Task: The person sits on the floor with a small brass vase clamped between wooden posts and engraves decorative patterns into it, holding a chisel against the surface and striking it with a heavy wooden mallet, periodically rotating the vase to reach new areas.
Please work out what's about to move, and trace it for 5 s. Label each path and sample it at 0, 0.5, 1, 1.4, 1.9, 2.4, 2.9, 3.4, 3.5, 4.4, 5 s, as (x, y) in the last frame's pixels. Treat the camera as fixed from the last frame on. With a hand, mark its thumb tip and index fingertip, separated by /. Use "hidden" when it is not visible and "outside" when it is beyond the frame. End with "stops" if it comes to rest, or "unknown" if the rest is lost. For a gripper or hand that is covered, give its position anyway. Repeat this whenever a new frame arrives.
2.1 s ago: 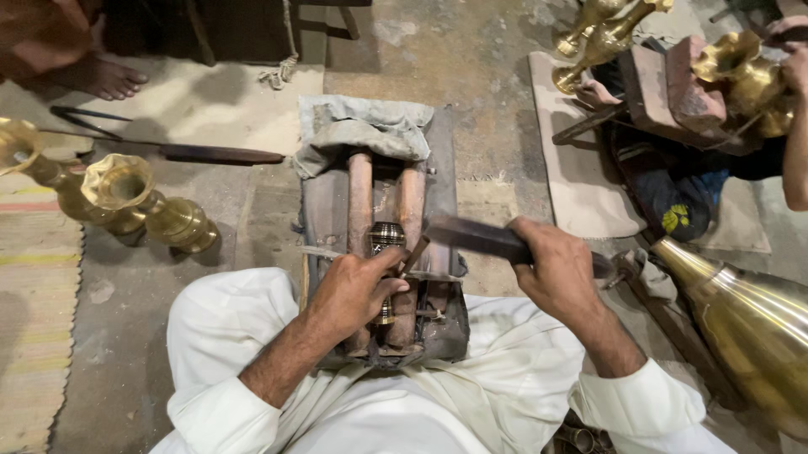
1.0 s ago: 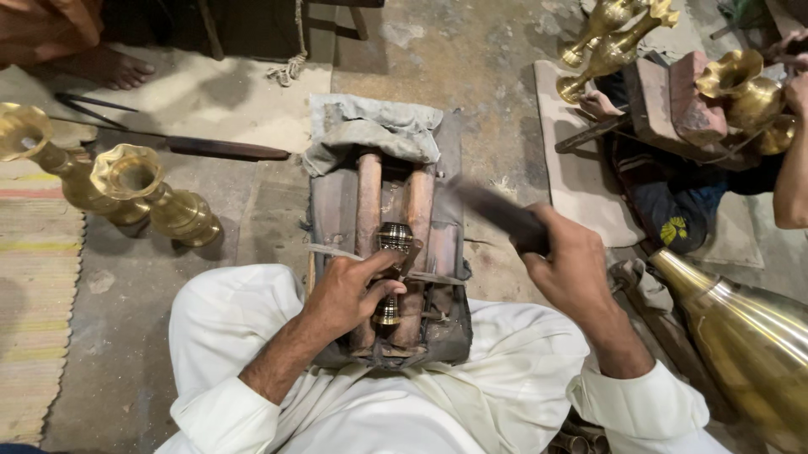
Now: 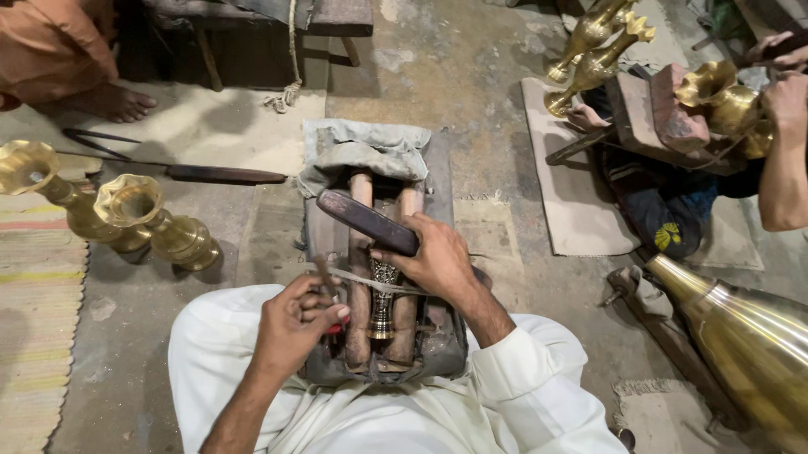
dark wooden mallet: (401, 238) (467, 249) (510, 260) (514, 256) (519, 238) (522, 260) (517, 258) (496, 263) (514, 251) (510, 258) (523, 248)
small metal chisel: (328, 285) (398, 279) (404, 278) (404, 278) (405, 279) (406, 278) (405, 273) (416, 273) stops
left hand: (339, 312)/(336, 283) (400, 300)/(399, 267) (402, 301)/(402, 270) (401, 299)/(402, 266) (400, 302)/(402, 271) (400, 300)/(404, 271) (401, 299)/(399, 267) (412, 297)/(409, 275) stops
right hand: (375, 257)/(393, 231) (446, 267)/(448, 246) (511, 265)/(500, 240) (517, 264)/(506, 238) (524, 264)/(517, 232) (525, 271)/(512, 240) (526, 271)/(512, 240) (499, 281)/(503, 258) (504, 272)/(514, 248) (508, 273)/(507, 250) (514, 278)/(512, 256)

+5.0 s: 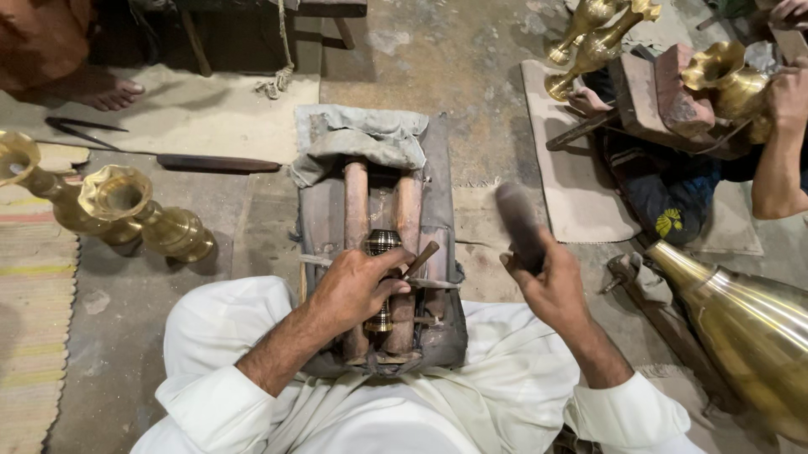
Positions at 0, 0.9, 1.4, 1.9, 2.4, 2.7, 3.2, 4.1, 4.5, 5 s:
dark wooden mallet: (524, 237) (518, 274) (473, 328) (540, 341) (547, 359) (496, 336) (451, 313) (457, 308) (451, 299) (456, 287)
small metal chisel: (417, 262) (402, 256) (339, 261) (312, 289) (319, 298) (339, 298) (302, 271) (321, 275) (334, 257) (330, 248)
left hand: (409, 288)/(411, 261) (403, 273)/(404, 251) (352, 291)/(346, 260) (331, 315)/(325, 285) (336, 325)/(328, 297) (356, 326)/(350, 300) (329, 280)/(311, 265) (339, 290)/(330, 272) (344, 265)/(341, 255) (345, 258)/(342, 245)
right hand: (514, 267)/(512, 245) (518, 286)/(513, 260) (450, 340)/(455, 328) (520, 339)/(522, 326) (528, 347)/(526, 344) (493, 317)/(478, 310) (431, 300)/(431, 296) (437, 302)/(432, 286) (433, 292)/(432, 269) (429, 286)/(429, 261)

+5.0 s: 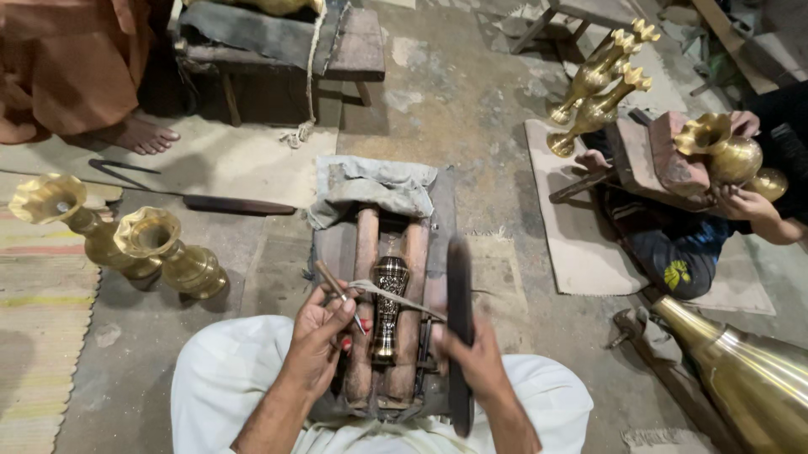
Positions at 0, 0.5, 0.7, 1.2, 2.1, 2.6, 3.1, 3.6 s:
dark wooden mallet: (460, 335) (404, 265) (402, 263) (454, 292) (510, 299) (508, 300) (517, 303) (517, 297)
small metal chisel: (338, 291) (342, 296) (341, 294) (378, 298) (423, 306) (421, 305) (419, 305) (413, 305)
left hand: (352, 302)/(350, 288) (355, 315)/(353, 295) (354, 314)/(350, 295) (381, 330)/(379, 301) (414, 332)/(414, 306) (408, 331)/(410, 305) stops
right hand: (433, 332)/(433, 307) (384, 298)/(405, 265) (379, 298)/(405, 264) (440, 311)/(435, 287) (514, 328)/(507, 292) (513, 319)/(515, 294) (522, 321)/(516, 290) (523, 314)/(519, 283)

